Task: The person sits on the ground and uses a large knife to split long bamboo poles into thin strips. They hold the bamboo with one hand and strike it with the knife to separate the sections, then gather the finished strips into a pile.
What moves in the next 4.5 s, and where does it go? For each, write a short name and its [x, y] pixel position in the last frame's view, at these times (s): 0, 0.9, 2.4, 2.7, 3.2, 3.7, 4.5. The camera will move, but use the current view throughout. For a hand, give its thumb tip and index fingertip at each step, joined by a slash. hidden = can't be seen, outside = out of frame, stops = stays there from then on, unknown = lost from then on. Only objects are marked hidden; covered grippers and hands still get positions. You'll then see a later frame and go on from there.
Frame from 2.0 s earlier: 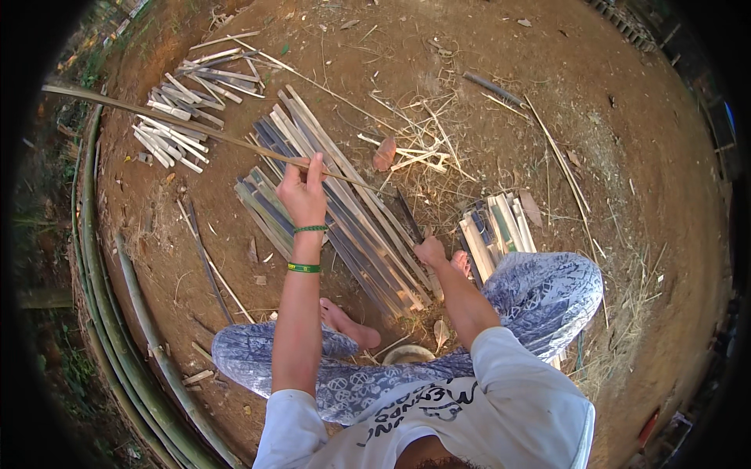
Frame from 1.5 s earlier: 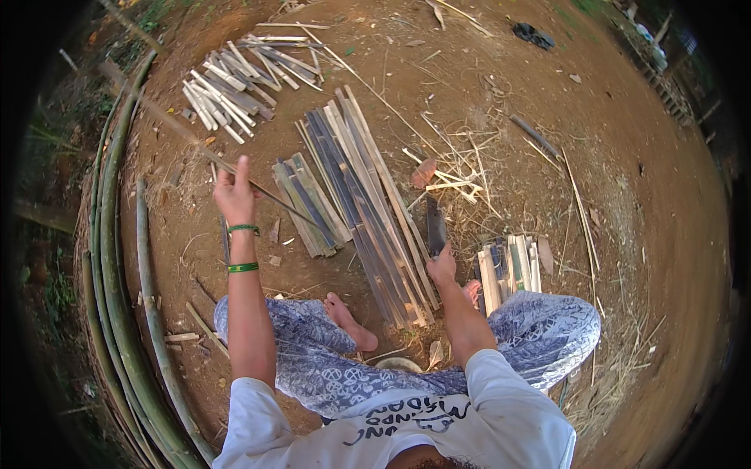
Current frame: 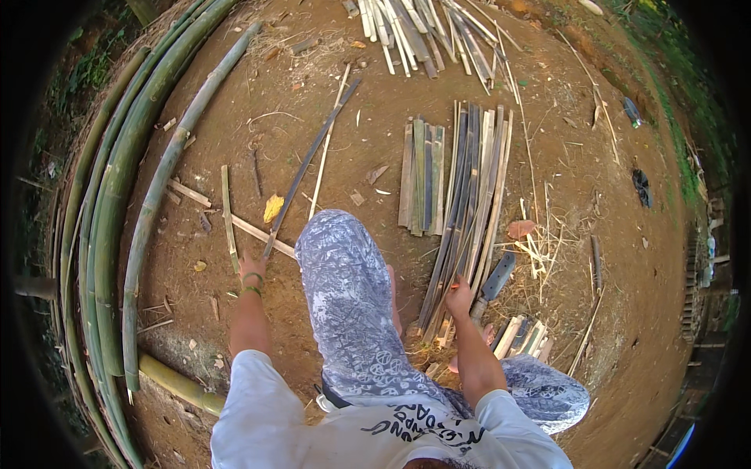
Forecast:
thin brown bamboo strip: [466, 229] [484, 209] hidden hidden hidden hidden hidden
flat bamboo strip with dark skin: [305, 164] [313, 129] [468, 215] [468, 215] [485, 218] [437, 152] [463, 142]
narrow bamboo strip with a pale side: [326, 143] [326, 143] [326, 143] [326, 143] [354, 148] [374, 156] [374, 156]
left hand: [265, 257]/[244, 252] [277, 237]/[285, 252] [318, 276]/[319, 278] [331, 276]/[331, 278] [310, 230]/[315, 229] [440, 34]/outside [359, 254]/[371, 241]
right hand: [453, 289]/[459, 273] [461, 295]/[468, 287] [452, 292]/[454, 287] [448, 291]/[450, 286] [473, 296]/[471, 291] [511, 258]/[503, 267] [463, 300]/[479, 305]

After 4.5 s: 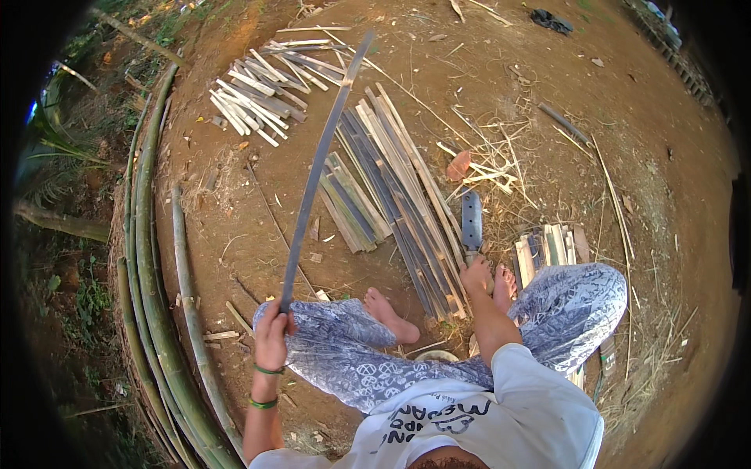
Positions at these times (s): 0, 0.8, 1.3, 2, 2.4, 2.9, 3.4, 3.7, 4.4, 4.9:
large knife with holes in the blade: [472, 234] [478, 147] [368, 241] [418, 106] [490, 39] [475, 134] [380, 259] [462, 113] [380, 280] [416, 181]
flat bamboo strip with dark skin: [316, 170] [345, 150] [382, 145] [376, 205] [392, 210] [402, 219] [400, 181] [408, 220] [396, 225] [394, 244]
left hand: [284, 315]/[290, 300] [339, 240]/[350, 214] [385, 252]/[367, 206] [356, 340]/[367, 309] [346, 396]/[358, 375] [368, 332]/[377, 321] [370, 302]/[386, 310] [364, 360]/[376, 359] [371, 295]/[392, 308] [366, 340]/[368, 352]
right hand: [462, 265]/[483, 256] [459, 181]/[465, 187] [410, 260]/[425, 250] [472, 167]/[470, 159] [527, 87]/[524, 78] [467, 163]/[484, 179] [424, 269]/[438, 262] [525, 160]/[524, 151] [411, 296]/[427, 290] [471, 214]/[475, 205]

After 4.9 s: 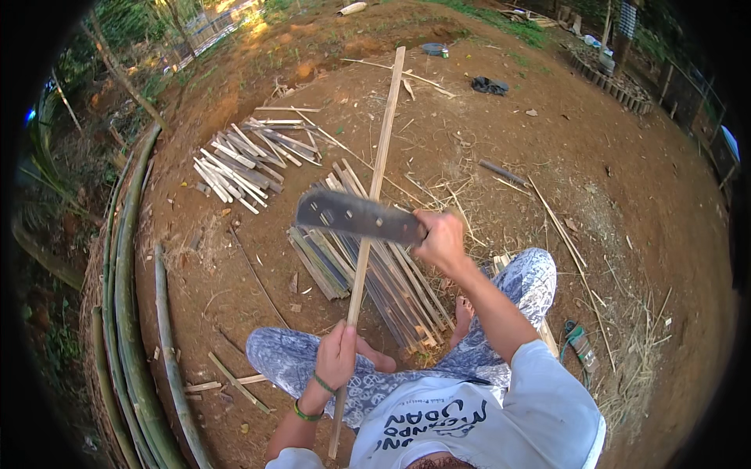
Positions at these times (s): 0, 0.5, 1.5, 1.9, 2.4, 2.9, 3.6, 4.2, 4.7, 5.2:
large knife with holes in the blade: [375, 222] [451, 121] [476, 117] [450, 222] [435, 275] [430, 282] [425, 284] [416, 276] [400, 266] [366, 264]
flat bamboo strip with dark skin: [364, 252] [363, 264] [381, 279] [303, 233] [366, 260] hidden hidden hidden hidden hidden
narrow bamboo strip with a pale side: [257, 279] [257, 279] [257, 279] [257, 279] [257, 279] [257, 279] [267, 290] [190, 257] [222, 199] [285, 212]
left hand: [350, 326]/[352, 342] [332, 375]/[341, 391] [336, 410]/[339, 424] [314, 250]/[315, 257] [368, 269]/[360, 266] [305, 251]/[297, 250] [313, 360]/[315, 366] [222, 328]/[235, 324] [246, 277]/[264, 266] [321, 276]/[331, 272]
right hand: [416, 233]/[417, 226] [467, 155]/[466, 152] [481, 151]/[483, 147] [444, 237]/[452, 241] [440, 292]/[451, 294] [438, 302]/[448, 302] [436, 304]/[446, 303] [427, 296]/[436, 297] [403, 285]/[410, 287] [366, 288]/[374, 290]

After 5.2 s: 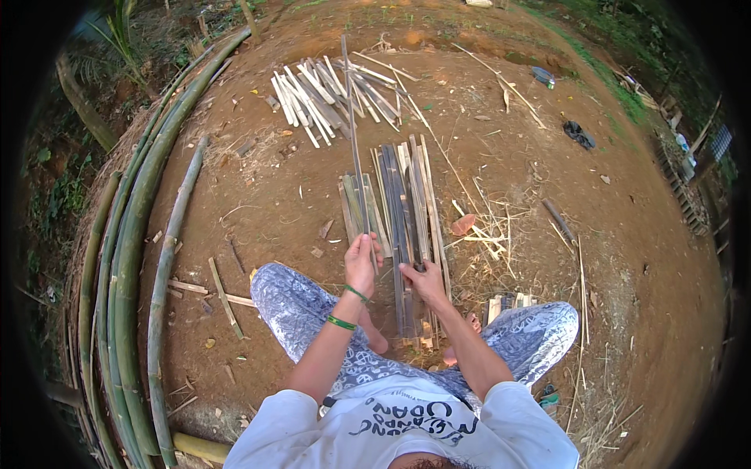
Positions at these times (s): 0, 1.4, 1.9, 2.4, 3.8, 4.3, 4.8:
large knife with holes in the blade: [412, 244] [528, 178] [449, 207] [504, 195] [467, 219] [521, 186] [420, 265]
narrow bamboo strip with a pale side: [357, 158] [359, 242] [402, 273] [397, 293] [406, 299] [394, 296] [409, 275]
left hand: [366, 235]/[376, 236] [376, 242]/[363, 258] [412, 271]/[403, 294] [401, 294]/[391, 310] [406, 303]/[396, 326] [391, 301]/[393, 323] [405, 284]/[400, 305]
right hand: [401, 266]/[407, 271] [508, 205]/[512, 212] [477, 244]/[479, 231] [506, 232]/[507, 236] [497, 249]/[500, 223] [521, 226]/[523, 227] [464, 270]/[469, 265]

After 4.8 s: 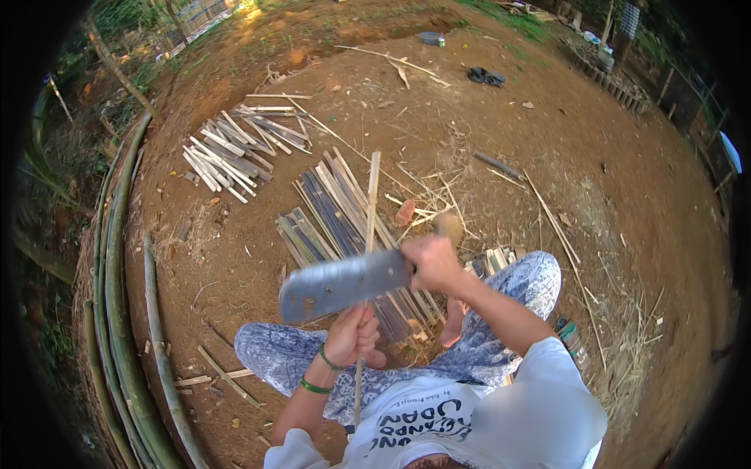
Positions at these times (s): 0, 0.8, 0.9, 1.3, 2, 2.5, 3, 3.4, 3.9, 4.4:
large knife with holes in the blade: [366, 276] [411, 167] [422, 165] [411, 163] [432, 126] [353, 290] [398, 190] [397, 204] [382, 213] [384, 195]
narrow bamboo strip with a pale side: [365, 287] [369, 310] [361, 308] [373, 304] [370, 282] [355, 257] [355, 283] [366, 291] [338, 279] [183, 222]
left hand: [358, 300]/[364, 321] [362, 322]/[362, 350] [352, 315]/[352, 342] [366, 299]/[364, 326] [346, 355]/[359, 360] [347, 312]/[357, 324] [340, 363]/[348, 375] [345, 371]/[350, 381] [333, 323]/[357, 332] [170, 202]/[197, 189]
right hand: [410, 261]/[413, 255] [440, 198]/[441, 188] [447, 193]/[447, 186] [396, 201]/[397, 212] [412, 154]/[420, 169] [393, 278]/[401, 274] [443, 205]/[437, 196] [448, 206]/[442, 199] [407, 241]/[417, 238] [380, 250]/[397, 258]

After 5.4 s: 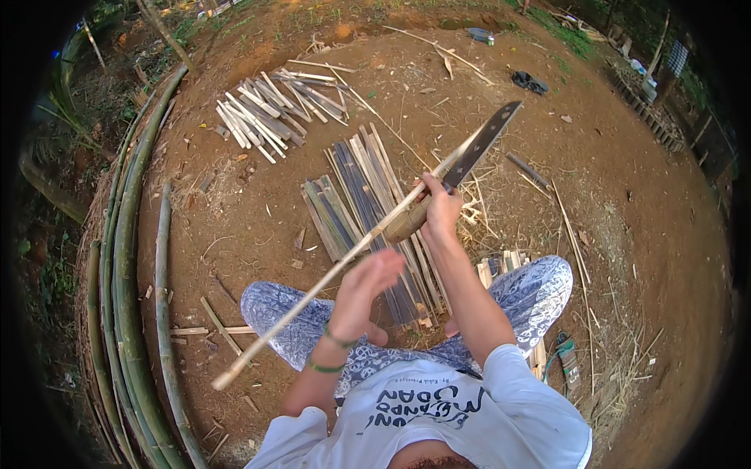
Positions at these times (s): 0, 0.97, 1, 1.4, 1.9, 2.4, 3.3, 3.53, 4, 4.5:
large knife with holes in the blade: [458, 170] [373, 239] [373, 243] [385, 240] [420, 181] [389, 239] [476, 134] [440, 179] [389, 228] [468, 144]
narrow bamboo strip with a pale side: [366, 242] [390, 214] [391, 219] [396, 223] [394, 236] [395, 233] [402, 243] [378, 232] [394, 222] [395, 255]
left hand: [374, 261]/[386, 250] [383, 261]/[390, 252] [385, 263]/[390, 253] [396, 274]/[393, 255] [390, 281]/[388, 273] [385, 272]/[395, 279] [369, 319]/[377, 329] [365, 278]/[378, 288] [378, 270]/[379, 290] [362, 327]/[361, 348]
right hand: [426, 175]/[431, 180] [416, 247]/[421, 243] [414, 248]/[420, 244] [430, 236]/[432, 227] [439, 214]/[442, 212] [437, 233]/[433, 219] [492, 177]/[493, 175] [467, 214]/[467, 208] [425, 243]/[430, 234] [487, 186]/[489, 179]

